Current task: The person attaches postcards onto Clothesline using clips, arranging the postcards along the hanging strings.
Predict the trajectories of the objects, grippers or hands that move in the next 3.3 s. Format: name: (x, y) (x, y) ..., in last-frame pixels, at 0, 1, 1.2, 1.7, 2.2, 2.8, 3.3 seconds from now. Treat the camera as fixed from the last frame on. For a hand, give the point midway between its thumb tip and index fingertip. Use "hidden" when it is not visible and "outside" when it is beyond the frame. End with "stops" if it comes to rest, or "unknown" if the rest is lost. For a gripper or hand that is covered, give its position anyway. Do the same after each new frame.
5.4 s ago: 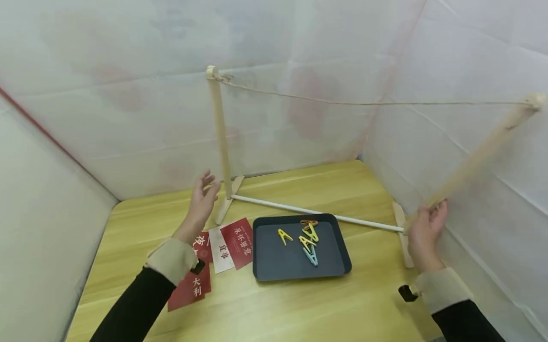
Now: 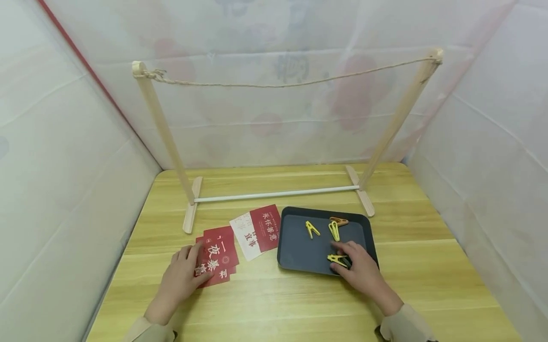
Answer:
red postcard reading 一夜暴富: (211, 258) (223, 250) (220, 249) (221, 233) (218, 217) (196, 185) (197, 165)
yellow clip: (337, 259) (338, 259) (337, 259) (350, 252) (333, 239) (317, 209) (293, 156)
left hand: (209, 261) (213, 254) (209, 250) (210, 241) (206, 224) (193, 192) (193, 170)
right hand: (336, 258) (338, 263) (336, 261) (344, 254) (331, 243) (317, 211) (287, 158)

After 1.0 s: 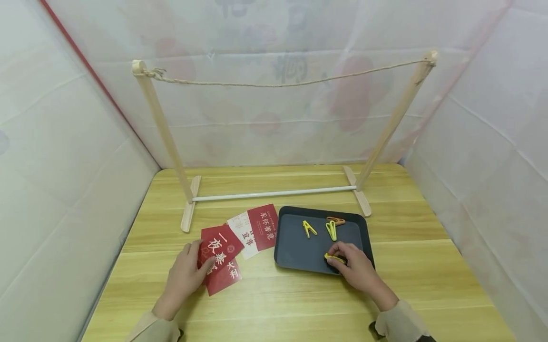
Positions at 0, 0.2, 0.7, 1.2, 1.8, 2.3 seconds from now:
red postcard reading 一夜暴富: (220, 248) (218, 247) (218, 231) (215, 215) (194, 183) (196, 163)
yellow clip: (334, 258) (333, 258) (346, 251) (329, 238) (313, 208) (289, 155)
left hand: (211, 252) (206, 248) (208, 239) (204, 222) (191, 189) (192, 168)
right hand: (334, 262) (333, 260) (340, 253) (327, 242) (314, 210) (283, 157)

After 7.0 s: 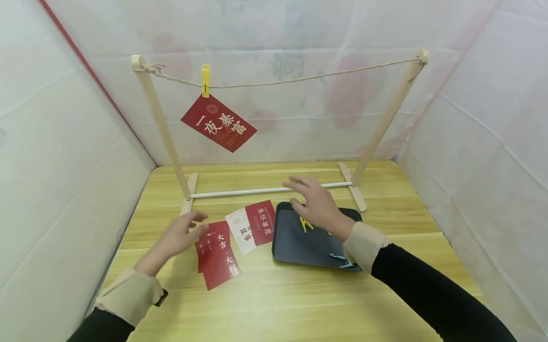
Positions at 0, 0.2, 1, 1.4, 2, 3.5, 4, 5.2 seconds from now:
red postcard reading 大吉大利: (219, 259) (219, 259) (219, 258) (221, 263) (220, 258) (230, 236) (227, 227) (228, 193)
yellow clip: (306, 225) (306, 225) (306, 225) (304, 226) (304, 232) (317, 221) (323, 206) (307, 173)
left hand: (208, 222) (211, 240) (216, 249) (217, 253) (215, 250) (216, 224) (213, 217) (214, 180)
right hand: (290, 192) (299, 217) (305, 238) (308, 241) (312, 248) (317, 223) (323, 199) (306, 162)

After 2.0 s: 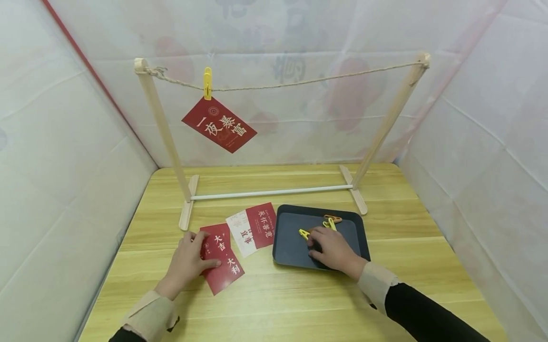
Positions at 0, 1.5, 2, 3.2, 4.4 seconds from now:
red postcard reading 大吉大利: (221, 260) (231, 239) (228, 230) (229, 196) (243, 163)
yellow clip: (305, 235) (318, 224) (324, 209) (309, 175) (281, 111)
left hand: (216, 252) (217, 226) (214, 219) (215, 183) (224, 150)
right hand: (313, 251) (319, 225) (324, 202) (308, 165) (284, 106)

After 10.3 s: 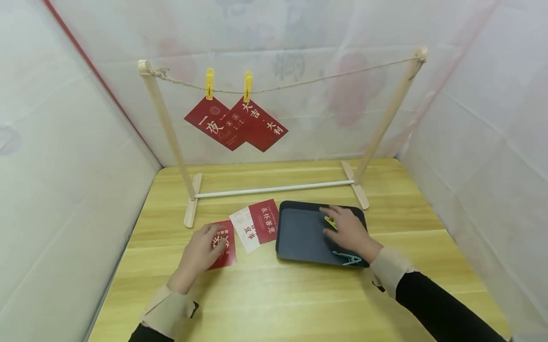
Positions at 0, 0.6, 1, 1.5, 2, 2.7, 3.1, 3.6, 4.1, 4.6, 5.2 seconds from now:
red postcard reading 發: (219, 244) (218, 257) (219, 269) (220, 269) (226, 271) (221, 247) (228, 228) (224, 226) (236, 222) (246, 203) (253, 181)
light blue clip: (348, 258) (348, 258) (348, 258) (341, 256) (343, 255) (347, 240) (347, 235) (345, 237) (340, 230) (338, 197) (335, 168)
pale lemon-yellow clip: (330, 222) (327, 238) (329, 245) stops
left hand: (227, 237) (226, 268) (226, 261) (224, 259) (226, 257) (206, 232) (204, 223) (210, 231) (226, 226) (240, 206) (248, 185)
right hand: (327, 221) (326, 241) (337, 230) (344, 255) (345, 257) (349, 230) (350, 224) (346, 227) (343, 224) (340, 198) (336, 168)

